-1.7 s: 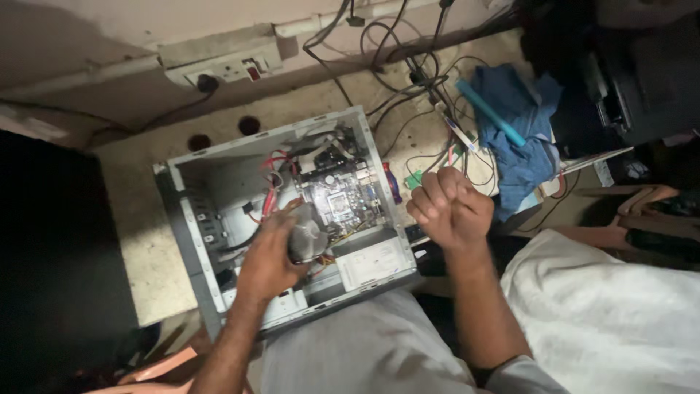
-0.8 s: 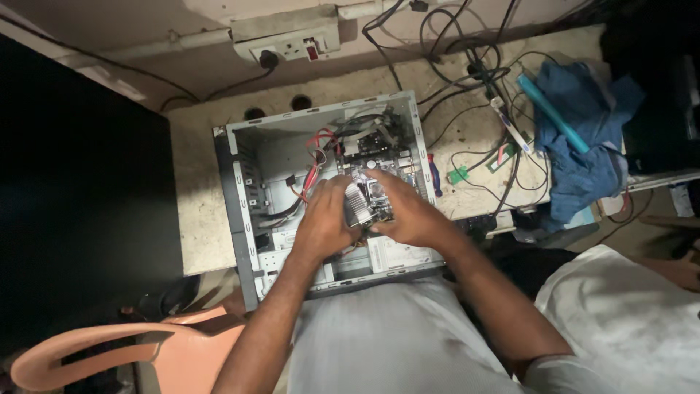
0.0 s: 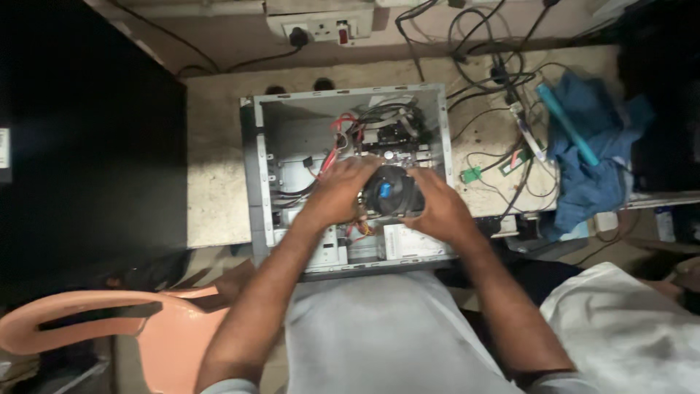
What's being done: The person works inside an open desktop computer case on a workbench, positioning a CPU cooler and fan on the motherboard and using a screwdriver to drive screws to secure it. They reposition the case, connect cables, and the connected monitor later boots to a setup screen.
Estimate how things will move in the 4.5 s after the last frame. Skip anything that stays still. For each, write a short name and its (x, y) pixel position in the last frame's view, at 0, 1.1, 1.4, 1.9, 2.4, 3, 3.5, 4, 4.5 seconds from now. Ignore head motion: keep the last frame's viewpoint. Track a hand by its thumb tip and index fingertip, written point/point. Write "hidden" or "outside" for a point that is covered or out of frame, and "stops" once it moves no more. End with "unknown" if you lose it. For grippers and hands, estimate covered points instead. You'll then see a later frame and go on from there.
black CPU cooler fan with heatsink: (390, 192) (395, 182) (385, 181) (383, 179) (388, 175) (385, 177) (384, 175) stops
left hand: (360, 213)/(379, 161) (393, 206)/(391, 151) (380, 206)/(385, 154) (382, 205)/(393, 155) (389, 202)/(397, 155) (385, 202)/(395, 160) (386, 203)/(394, 160) (382, 195)/(390, 156) (377, 198)/(383, 160)
right hand: (405, 222)/(412, 169) (406, 209)/(405, 158) (434, 185)/(451, 151) (443, 193)/(454, 172) (447, 194)/(458, 177) (448, 194)/(454, 181) stops

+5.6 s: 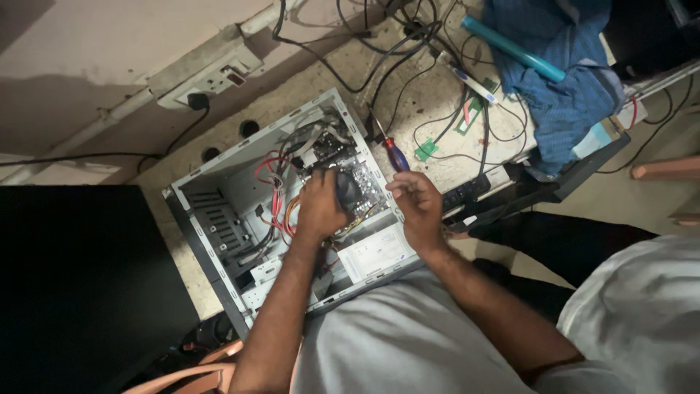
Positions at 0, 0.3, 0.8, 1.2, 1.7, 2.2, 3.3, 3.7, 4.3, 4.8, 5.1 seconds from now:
black CPU cooler fan with heatsink: (340, 192) (338, 189) (341, 187) (343, 187) (347, 187) (346, 184) (366, 185) (361, 183) (367, 183) stops
left hand: (344, 211)/(336, 169) (344, 212)/(339, 168) (349, 214)/(341, 167) (351, 212)/(343, 163) (355, 207)/(348, 162) (358, 214)/(345, 162) (305, 187)/(289, 170) (316, 195)/(315, 180) (316, 191)/(315, 178) (315, 191)/(316, 175) (322, 190)/(320, 175)
right hand: (396, 191)/(397, 178) (396, 190)/(396, 177) (396, 191)/(396, 178) (397, 188)/(397, 176) (396, 187)/(397, 176) (392, 187)/(391, 177) (369, 204)/(341, 160) (373, 201)/(339, 160) (379, 203)/(346, 162) (380, 200)/(345, 162) (384, 201)/(350, 160)

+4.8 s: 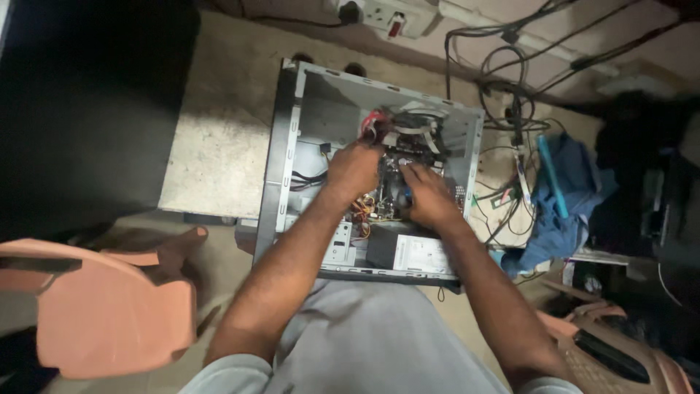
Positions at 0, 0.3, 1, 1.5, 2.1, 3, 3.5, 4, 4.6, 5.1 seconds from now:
black CPU cooler fan with heatsink: (411, 192) (409, 192) (412, 193) (406, 188) (397, 188) stops
screwdriver with blue and red handle: (457, 188) (457, 188) (457, 188) (457, 188) (457, 188) (504, 208) (565, 228) (500, 192) (473, 182) (474, 172)
left hand: (370, 168)/(379, 156) (370, 171)/(377, 158) (370, 173)/(375, 165) (368, 173)/(376, 164) (360, 167)/(361, 147) (358, 161)/(359, 142) (392, 203)/(403, 195) (393, 204)/(399, 194) stops
right hand: (404, 212)/(402, 164) (406, 216)/(405, 165) (403, 216)/(404, 163) (399, 211)/(401, 158) (531, 203)/(537, 189) (496, 220)/(505, 212) (602, 251)/(600, 228) (476, 198)/(520, 184) (453, 189)/(485, 170) (454, 177)/(469, 156)

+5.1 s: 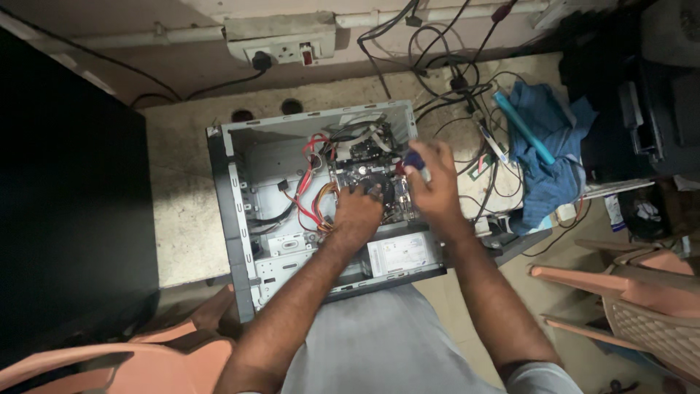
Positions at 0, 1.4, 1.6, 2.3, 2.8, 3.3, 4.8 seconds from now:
screwdriver with blue and red handle: (409, 162) (415, 152) (411, 151) (412, 155) (407, 150) (408, 151) (398, 202)
left hand: (372, 211)/(374, 200) (367, 212)/(373, 201) (367, 211)/(375, 199) (364, 209)/(374, 193) (364, 207)/(375, 195) (372, 198)/(376, 186) (354, 195)/(356, 182)
right hand: (407, 170)/(412, 145) (405, 151)/(415, 127) (406, 160)/(407, 131) (401, 156)/(410, 123) (399, 159)/(401, 126) (398, 156)/(401, 126) (397, 207)/(408, 180)

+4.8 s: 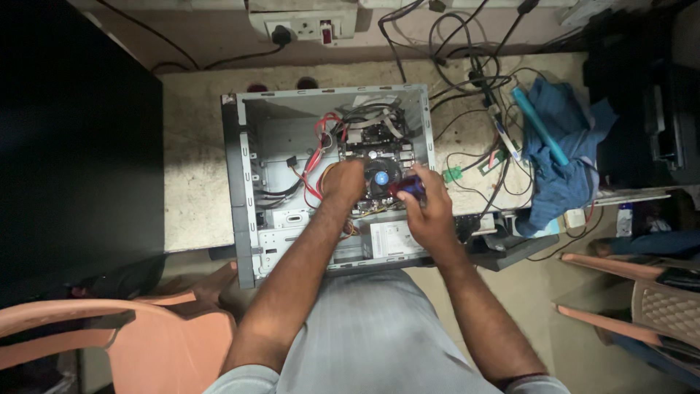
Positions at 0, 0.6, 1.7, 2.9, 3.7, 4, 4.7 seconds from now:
screwdriver with blue and red handle: (405, 186) (397, 189) (393, 184) (386, 192) (393, 187) (397, 184) (388, 183)
left hand: (362, 180)/(365, 167) (365, 183)/(367, 167) (397, 205)/(403, 184) (393, 208)/(397, 192) (400, 198)/(404, 184) (404, 198)/(407, 184) (393, 194)/(393, 184)
right hand: (403, 192)/(417, 165) (392, 196)/(404, 173) (392, 190)/(394, 163) (383, 202)/(376, 184) (384, 188)/(388, 168) (386, 189)/(391, 169) (377, 189)/(380, 164)

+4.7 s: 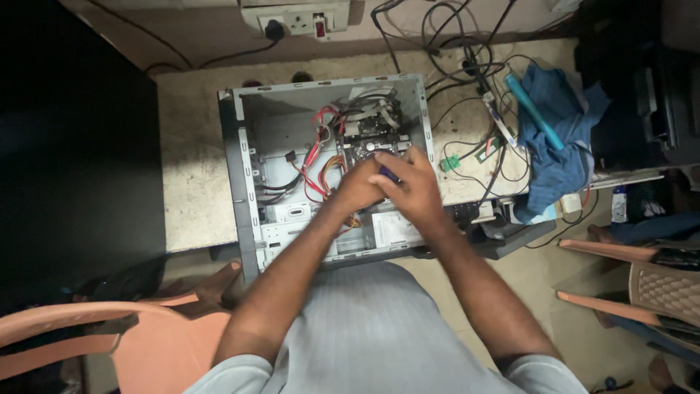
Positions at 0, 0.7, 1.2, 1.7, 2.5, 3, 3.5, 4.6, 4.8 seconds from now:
screwdriver with blue and red handle: (387, 173) (394, 181) (387, 179) (385, 179) (382, 174) (380, 179) (382, 177) (431, 176) (429, 177)
left hand: (391, 185)/(392, 175) (393, 190)/(393, 178) (392, 188)/(394, 176) (388, 188)/(392, 175) (386, 189)/(389, 173) (384, 187)/(390, 169) (384, 184)/(386, 168) (348, 205)/(360, 187) (347, 208)/(360, 186)
right hand: (377, 180)/(379, 154) (386, 183)/(386, 166) (384, 191)/(374, 168) (372, 185)/(373, 161) (377, 186)/(372, 161) (379, 190)/(367, 167) (373, 183)/(378, 160) (427, 178)/(438, 159) (423, 180)/(436, 158)

